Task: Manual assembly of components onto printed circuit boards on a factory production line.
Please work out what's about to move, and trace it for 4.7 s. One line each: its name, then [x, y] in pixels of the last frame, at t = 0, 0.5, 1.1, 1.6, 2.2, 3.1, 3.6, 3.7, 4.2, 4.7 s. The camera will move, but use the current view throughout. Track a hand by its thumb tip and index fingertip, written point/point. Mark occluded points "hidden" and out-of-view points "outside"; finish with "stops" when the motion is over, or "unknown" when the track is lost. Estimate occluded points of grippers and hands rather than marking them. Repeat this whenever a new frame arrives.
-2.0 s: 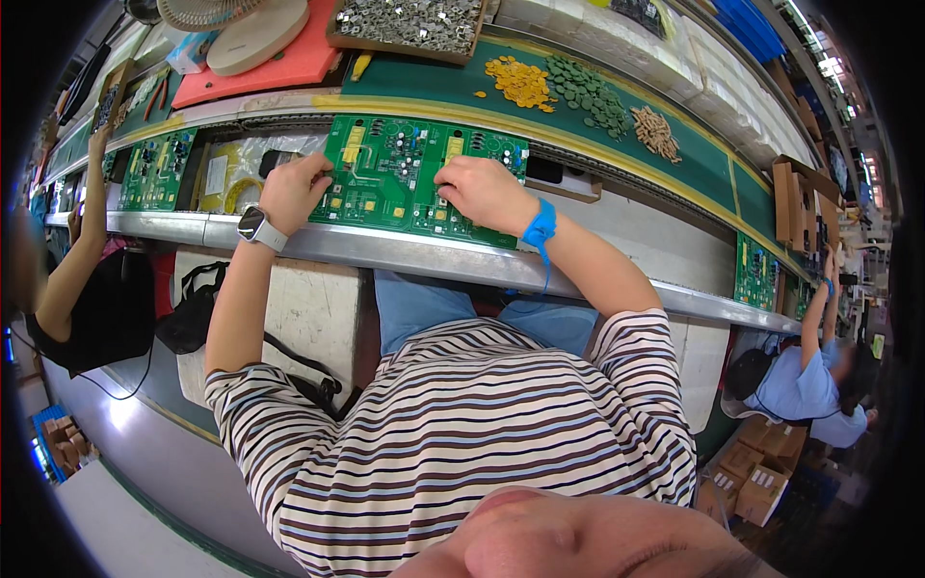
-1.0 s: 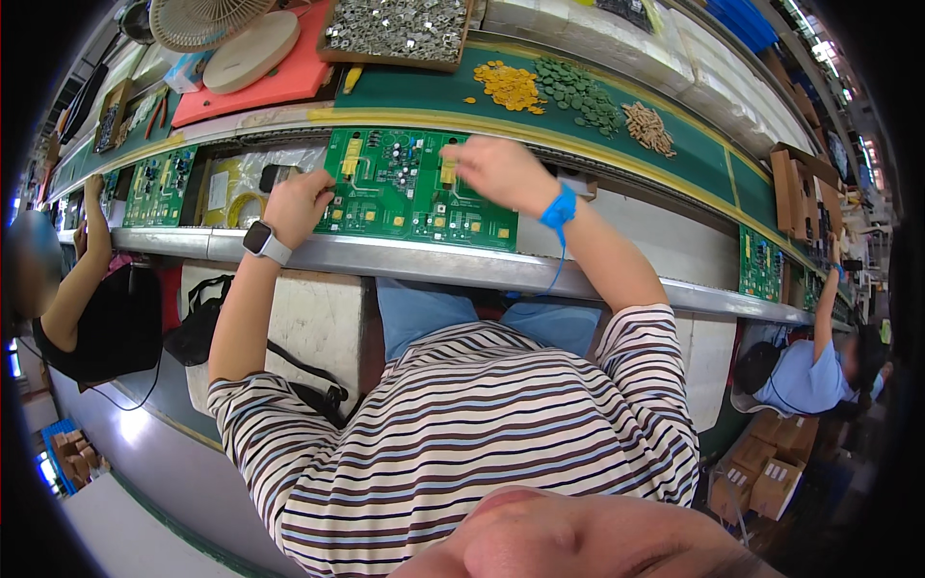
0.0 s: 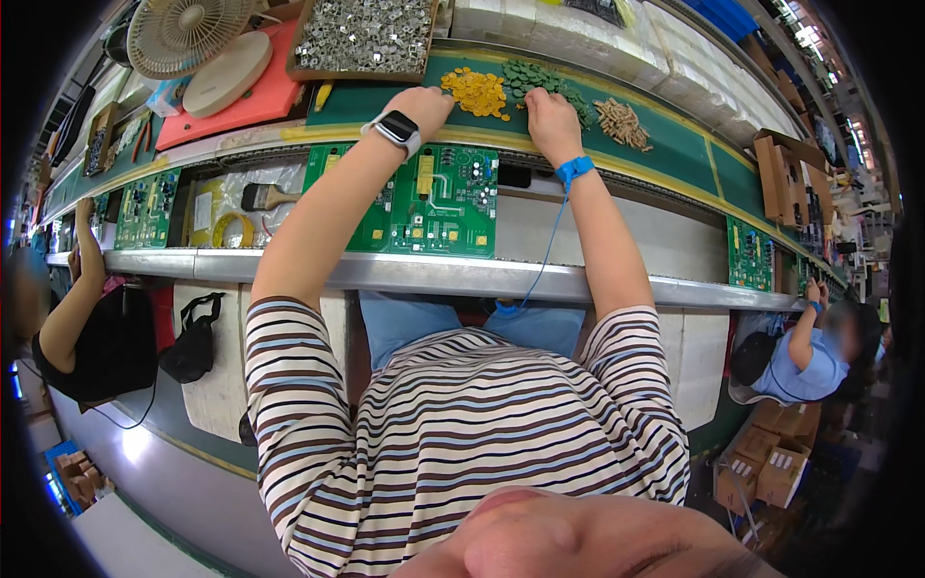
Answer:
left hand: [436, 111]/[438, 108] [324, 214]/[324, 203] [320, 242]/[319, 238] [323, 244]/[321, 239] [325, 242]/[324, 238] [327, 239]/[328, 236] stops
right hand: [528, 100]/[530, 100] [511, 111]/[514, 110] [516, 114]/[515, 113] [512, 111]/[513, 110] [508, 111]/[510, 111] [454, 249]/[451, 244] stops

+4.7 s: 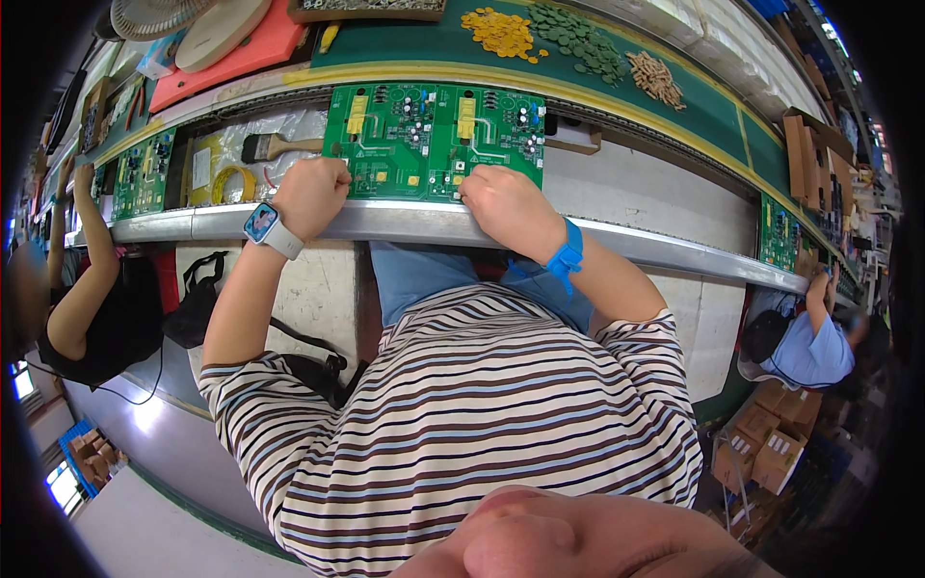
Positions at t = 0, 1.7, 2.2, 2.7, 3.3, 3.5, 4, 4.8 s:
left hand: [341, 185]/[341, 181] [346, 183]/[346, 180] [347, 181]/[348, 182] [348, 181]/[351, 180] [344, 182]/[345, 181] [342, 183]/[343, 181] [343, 188]/[346, 183] [381, 99]/[368, 87]
right hand: [474, 200]/[472, 197] [485, 201]/[483, 193] [492, 199]/[480, 191] [495, 201]/[481, 193] [591, 91]/[592, 80] [654, 81]/[660, 71] [649, 87]/[649, 85] [642, 110]/[642, 104]

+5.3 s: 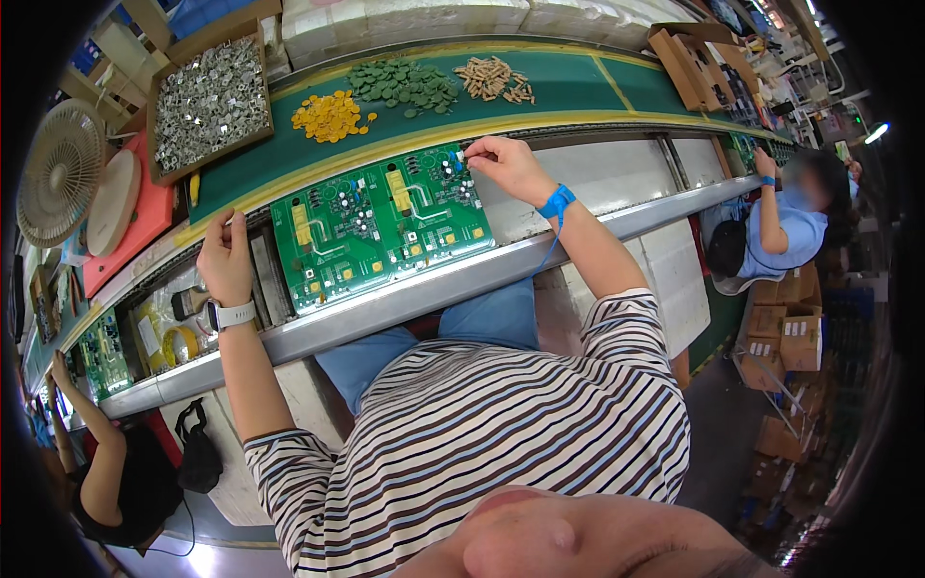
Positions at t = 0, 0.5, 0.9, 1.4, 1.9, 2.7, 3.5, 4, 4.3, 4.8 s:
green printed circuit board: [380, 223] [380, 223] [380, 223] [380, 223] [380, 223] [423, 212] [424, 214] [418, 211] [434, 203] [438, 200]
left hand: [238, 214]/[230, 211] [237, 215]/[231, 213] [238, 216]/[238, 226] [245, 217]/[244, 230] [257, 221]/[257, 234] [321, 220]/[314, 227] [319, 222]/[310, 221] [311, 223]/[301, 219] [207, 267]/[189, 258] [136, 359]/[108, 360]
right hand: [471, 163]/[466, 154] [470, 164]/[471, 158] [475, 163]/[476, 159] [476, 161]/[476, 155] [493, 145]/[487, 136] [441, 172]/[436, 167] [436, 177]/[437, 173] [428, 174]/[427, 164] [447, 170]/[444, 157] [361, 320]/[336, 299]

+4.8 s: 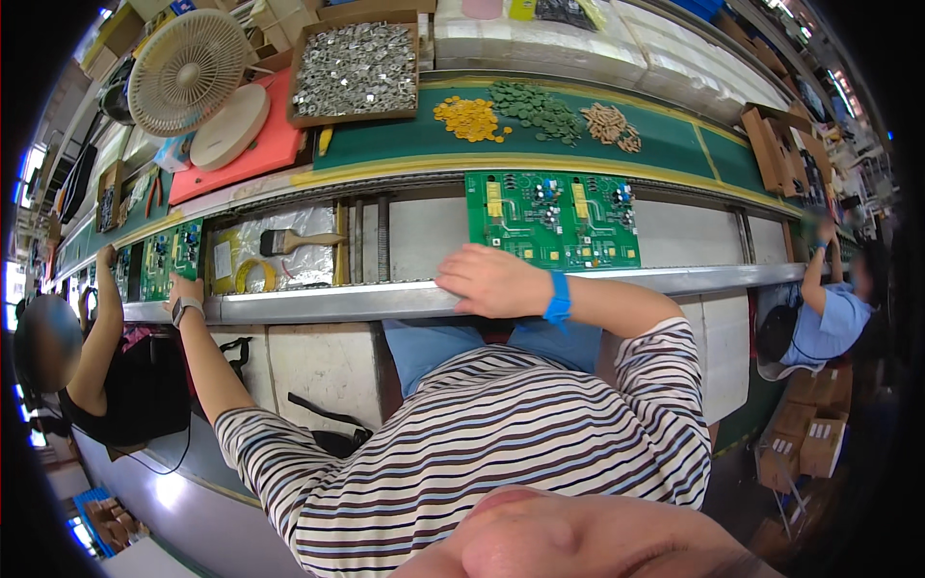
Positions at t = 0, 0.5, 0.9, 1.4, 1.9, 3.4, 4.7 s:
green printed circuit board: [556, 220] [645, 228] [723, 229] [731, 230] stops
green printed circuit board: [171, 262] [206, 262] [244, 251] [385, 228] [399, 234] stops
left hand: [201, 278]/[171, 270] [247, 278]/[209, 261] [308, 280]/[269, 255] [461, 300]/[449, 252] [473, 138]/[474, 136] [400, 186]/[400, 176] [316, 278]/[312, 279]
right hand: [459, 305]/[444, 279] [573, 274]/[570, 257] [675, 239]/[676, 228] [500, 145]/[506, 144] [510, 144]/[505, 137] [437, 272]/[428, 268] [441, 282]/[420, 276]

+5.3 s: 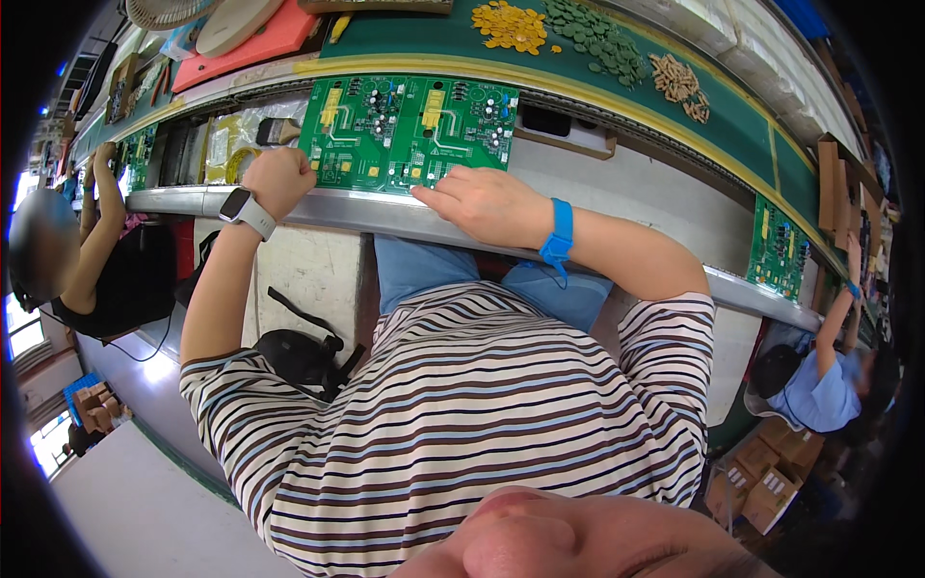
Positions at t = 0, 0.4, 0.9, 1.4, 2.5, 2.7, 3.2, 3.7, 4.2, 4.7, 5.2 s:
left hand: [308, 174]/[299, 174] [307, 174]/[296, 176] [308, 174]/[298, 175] [309, 176]/[302, 177] [355, 76]/[346, 73] outside outside outside [334, 149]/[328, 141] [340, 162]/[337, 152] [495, 95]/[495, 64]
right hand: [452, 209]/[421, 190] [448, 210]/[421, 191] [443, 209]/[417, 191] [443, 209]/[418, 191] outside outside [421, 118]/[413, 103] [451, 173]/[446, 162] [454, 169]/[449, 151] [599, 59]/[601, 43] [525, 65]/[523, 51]

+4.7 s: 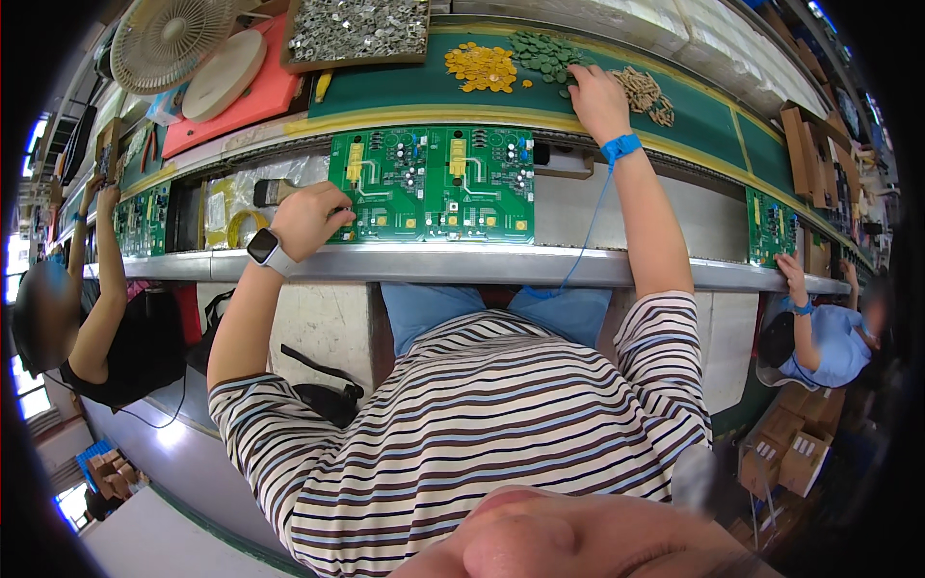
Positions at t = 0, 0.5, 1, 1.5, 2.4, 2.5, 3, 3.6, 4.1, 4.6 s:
left hand: [348, 217]/[344, 208] [490, 137]/[486, 108] [339, 163]/[340, 156] [334, 203]/[335, 192] [352, 202]/[352, 194] [355, 193]/[356, 178] [360, 168]/[362, 149] [366, 173]/[368, 151] [375, 123]/[367, 109] [337, 111]/[330, 105]
right hand: [572, 85]/[571, 70] [510, 104]/[506, 91] [553, 100]/[560, 97] [562, 92]/[561, 87] [470, 198]/[464, 188] [475, 197]/[468, 188] [475, 198]/[472, 189] [604, 101]/[609, 82] [660, 123]/[660, 125] [614, 137]/[608, 131]

